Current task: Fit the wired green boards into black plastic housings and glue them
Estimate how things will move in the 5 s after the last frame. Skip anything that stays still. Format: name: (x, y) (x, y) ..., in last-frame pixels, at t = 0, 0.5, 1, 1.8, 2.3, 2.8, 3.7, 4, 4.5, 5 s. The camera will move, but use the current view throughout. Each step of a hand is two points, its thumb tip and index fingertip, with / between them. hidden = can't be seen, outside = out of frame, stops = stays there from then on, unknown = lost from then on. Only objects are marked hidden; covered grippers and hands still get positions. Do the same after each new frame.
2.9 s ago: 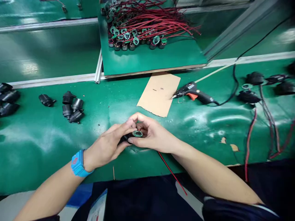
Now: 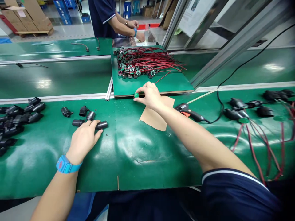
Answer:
black plastic housing: (101, 125) (105, 125) (127, 140) (125, 146) (134, 146) (135, 150) (132, 145) (133, 148) (127, 145) (130, 138)
green board with coil and red wire: (137, 96) (125, 115) (143, 154) (138, 143) (157, 147) (147, 150) (142, 137) (144, 143) (134, 137) (138, 130)
left hand: (101, 129)/(99, 121) (117, 125)/(112, 124) (139, 143)/(139, 146) (140, 147)/(133, 140) (145, 160)/(138, 141) (144, 159)/(145, 149) (139, 151)/(142, 141) (138, 151)/(144, 142) (141, 149)/(133, 138) (134, 143)/(132, 134)
right hand: (135, 99)/(136, 95) (125, 112)/(126, 112) (145, 153)/(139, 146) (142, 143)/(142, 143) (167, 149)/(163, 147) (146, 150)/(144, 148) (139, 144)/(134, 132) (139, 150)/(134, 136) (139, 140)/(141, 142) (142, 134)/(145, 136)

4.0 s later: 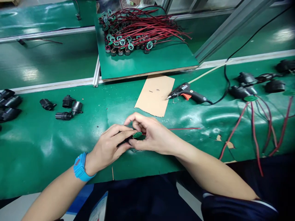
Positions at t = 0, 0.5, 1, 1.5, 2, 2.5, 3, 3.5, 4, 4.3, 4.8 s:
black plastic housing: (125, 140) (118, 137) (121, 129) (117, 136) (235, 95) (240, 89) stops
green board with coil and red wire: (137, 134) (123, 131) (128, 122) (126, 126) (248, 99) (250, 98) (252, 98) stops
black plastic housing: (77, 107) (77, 107) (77, 107) (77, 107) (77, 107) (75, 106) (90, 110) (91, 116) (105, 137) (110, 139) (108, 137)
green board with coil and red wire: (149, 46) (149, 46) (149, 46) (149, 46) (149, 46) (149, 46) (148, 47) (120, 74) (123, 152) (137, 145) (133, 138)
left hand: (131, 142)/(137, 132) (135, 141)/(125, 129) (126, 134)/(123, 125) (125, 135)/(116, 136) (130, 141)/(129, 132) (80, 108)/(70, 102) (91, 113)/(90, 107) (100, 112)/(100, 107) (118, 156)/(120, 138) (125, 155)/(125, 141) (126, 140)/(123, 133)
right hand: (132, 141)/(126, 126) (130, 132)/(134, 134) (134, 124)/(138, 126) (121, 145)/(125, 132) (228, 102)/(244, 95) (222, 72)/(239, 64) (147, 52)/(145, 45) (121, 81)/(117, 76) (132, 149)/(109, 137) (124, 148)/(121, 141) (128, 140)/(123, 136)

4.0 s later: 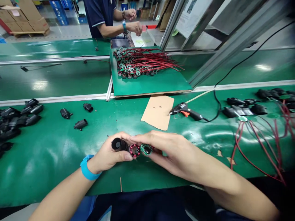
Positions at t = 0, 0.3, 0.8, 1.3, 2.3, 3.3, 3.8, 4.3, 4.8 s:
black plastic housing: (118, 144) (124, 146) (122, 144) (119, 143) (129, 145) (131, 154) (135, 147) (133, 144) (137, 148)
green board with coil and red wire: (145, 149) (153, 147) (148, 142) (146, 137) (148, 132) (149, 143) (150, 135) (147, 134) (148, 139)
left hand: (134, 158)/(134, 145) (139, 159)/(137, 148) (138, 147)/(135, 141) (134, 145)/(135, 135) (140, 151)/(132, 141) (144, 168)/(140, 156) (139, 157)/(138, 144) (135, 150)/(141, 140) (137, 153)/(144, 143)
right hand: (145, 153)/(129, 141) (139, 152)/(136, 146) (140, 146)/(136, 143) (138, 143)/(136, 139) (142, 138)/(142, 136) (141, 152)/(136, 148) (142, 143)/(136, 139) (139, 145)/(133, 134) (138, 150)/(133, 137)

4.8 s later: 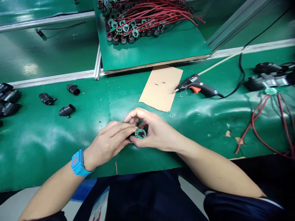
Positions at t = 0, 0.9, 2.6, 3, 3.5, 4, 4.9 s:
black plastic housing: (130, 136) (124, 133) (293, 55) (281, 64) stops
green board with coil and red wire: (140, 133) (142, 133) hidden outside stops
black plastic housing: (67, 110) (67, 110) hidden (90, 113) (87, 111) (87, 118) (108, 133)
green board with coil and red wire: hidden hidden hidden hidden (125, 49) (106, 116) (127, 134)
left hand: (131, 140)/(140, 129) (132, 140)/(131, 126) unknown
right hand: (133, 138)/(126, 124) (134, 140)/(127, 124) (263, 52)/(294, 43) (155, 47)/(154, 48) (119, 56)/(121, 58) (117, 121)/(101, 115) (128, 133)/(128, 130)

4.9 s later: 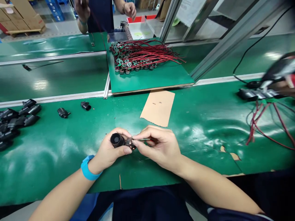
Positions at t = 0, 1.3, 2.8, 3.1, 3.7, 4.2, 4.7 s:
black plastic housing: (118, 141) (132, 147) (135, 145) (128, 143) (250, 99) (236, 96) (236, 96)
green board with coil and red wire: (132, 143) (143, 140) (142, 142) (140, 141) (266, 104) (231, 103) (231, 103)
black plastic housing: (86, 106) (86, 106) (86, 106) (86, 106) (86, 106) (93, 113) (96, 113)
left hand: (133, 151)/(130, 138) (138, 158)/(141, 144) (135, 152)/(140, 141) (134, 150)/(134, 140) (95, 115)/(87, 100) (98, 113)/(94, 111) (98, 112)/(96, 108)
right hand: (133, 141)/(133, 140) (141, 143)/(134, 136) (136, 149)/(130, 136) (135, 151)/(132, 137) (243, 103)/(252, 100) (182, 82)/(183, 79) (130, 70)/(127, 70)

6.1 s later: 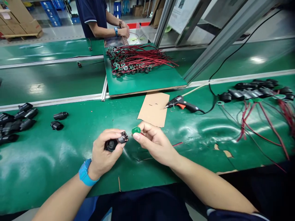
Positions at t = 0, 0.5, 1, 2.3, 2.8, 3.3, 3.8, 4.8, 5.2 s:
black plastic housing: (111, 144) (118, 143) (118, 142) (126, 147) (127, 147) (127, 144) (131, 146) (202, 107) (238, 102)
green board with coil and red wire: (136, 130) (132, 141) (134, 135) (137, 143) (135, 144) (136, 140) (139, 143) (219, 108) (252, 105)
left hand: (122, 143)/(120, 136) (132, 149)/(129, 139) (131, 148)/(120, 137) (138, 159)/(136, 145) (138, 159)/(135, 145) (132, 148)/(135, 140) (131, 149)/(137, 141) (137, 158)/(141, 145) (136, 153)/(140, 142)
right hand: (131, 141)/(137, 138) (131, 141)/(132, 140) (136, 137)/(135, 136) (142, 141)/(137, 141) (137, 142)/(131, 139) (137, 144)/(129, 136) (132, 149)/(130, 135) (204, 116)/(213, 111) (232, 105)/(246, 104)

